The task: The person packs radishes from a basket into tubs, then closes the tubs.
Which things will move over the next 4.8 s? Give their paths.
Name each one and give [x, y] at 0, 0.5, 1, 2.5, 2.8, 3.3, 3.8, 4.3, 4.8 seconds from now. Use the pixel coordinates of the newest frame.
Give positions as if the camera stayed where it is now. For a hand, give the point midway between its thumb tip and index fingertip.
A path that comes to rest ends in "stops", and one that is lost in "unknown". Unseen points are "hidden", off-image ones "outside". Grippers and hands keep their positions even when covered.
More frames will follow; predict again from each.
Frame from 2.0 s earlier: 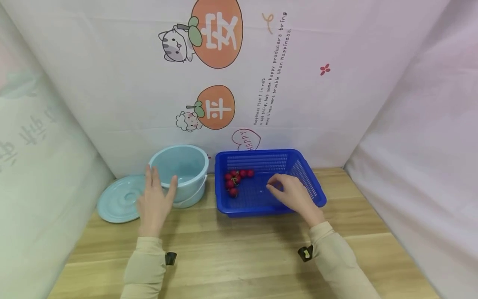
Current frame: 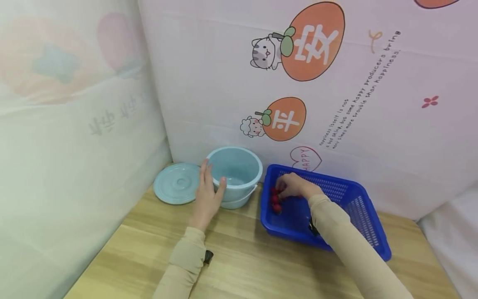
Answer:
red radish: hidden hidden [284, 197] [290, 191] [289, 186] [302, 169] [324, 164] [314, 165] [282, 162]
right hand: [282, 193] [286, 199] [289, 201] [292, 191] [292, 185] [308, 167] [331, 163] [321, 164] [288, 161]

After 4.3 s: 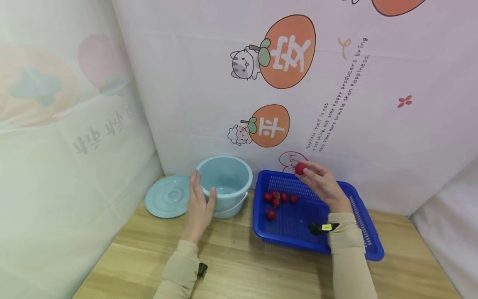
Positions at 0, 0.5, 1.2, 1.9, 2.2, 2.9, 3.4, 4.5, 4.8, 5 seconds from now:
red radish: [300, 168] [269, 167] [240, 169] [240, 170] [235, 175] [232, 182] [232, 184] hidden hidden hidden
right hand: [307, 167] [274, 165] [245, 168] [244, 171] [240, 176] [236, 184] [236, 185] [234, 185] [235, 185] [237, 181]

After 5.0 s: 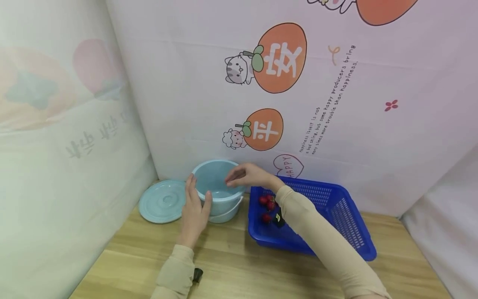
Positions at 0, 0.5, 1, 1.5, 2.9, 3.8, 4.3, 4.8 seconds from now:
right hand: [232, 184] [237, 177] [244, 174] [272, 180] [279, 200] [274, 207] [274, 210] [274, 212]

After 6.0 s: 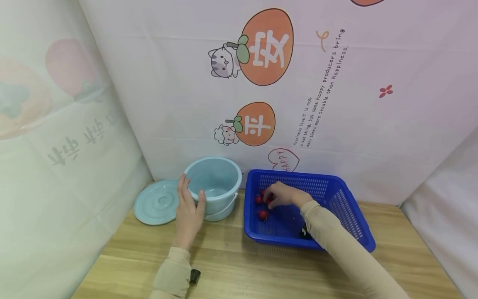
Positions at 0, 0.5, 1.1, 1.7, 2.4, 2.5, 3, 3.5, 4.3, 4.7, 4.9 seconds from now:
red radish: [269, 199] [273, 175] [294, 163] [307, 161] [272, 162] [264, 162] [222, 170] [216, 173] [213, 183] [213, 190] [213, 192]
right hand: [271, 205] [277, 176] [300, 161] [313, 159] [278, 159] [268, 159] [228, 169] [220, 172] [216, 182] [216, 193] [216, 194]

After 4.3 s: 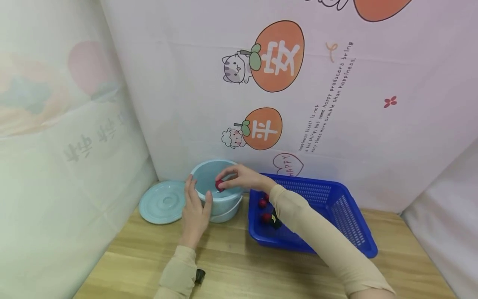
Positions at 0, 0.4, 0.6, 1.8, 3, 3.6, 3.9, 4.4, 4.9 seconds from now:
right hand: [223, 184] [223, 194] [222, 195] [222, 192] [230, 181] [239, 173] [258, 175] [295, 177] [298, 181]

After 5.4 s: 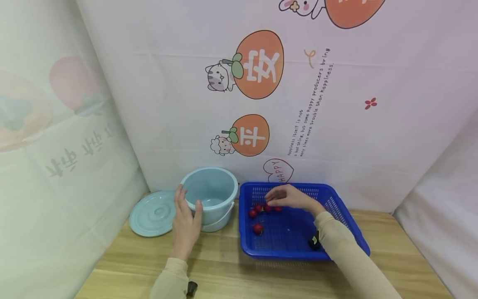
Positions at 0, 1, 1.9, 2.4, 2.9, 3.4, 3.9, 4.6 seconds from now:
red radish: [258, 228] [258, 228] [255, 232] [255, 230] [265, 189] [278, 175] [271, 175] [239, 182]
right hand: [273, 201] [262, 224] [260, 235] [259, 232] [270, 192] [284, 176] [276, 176] [244, 183]

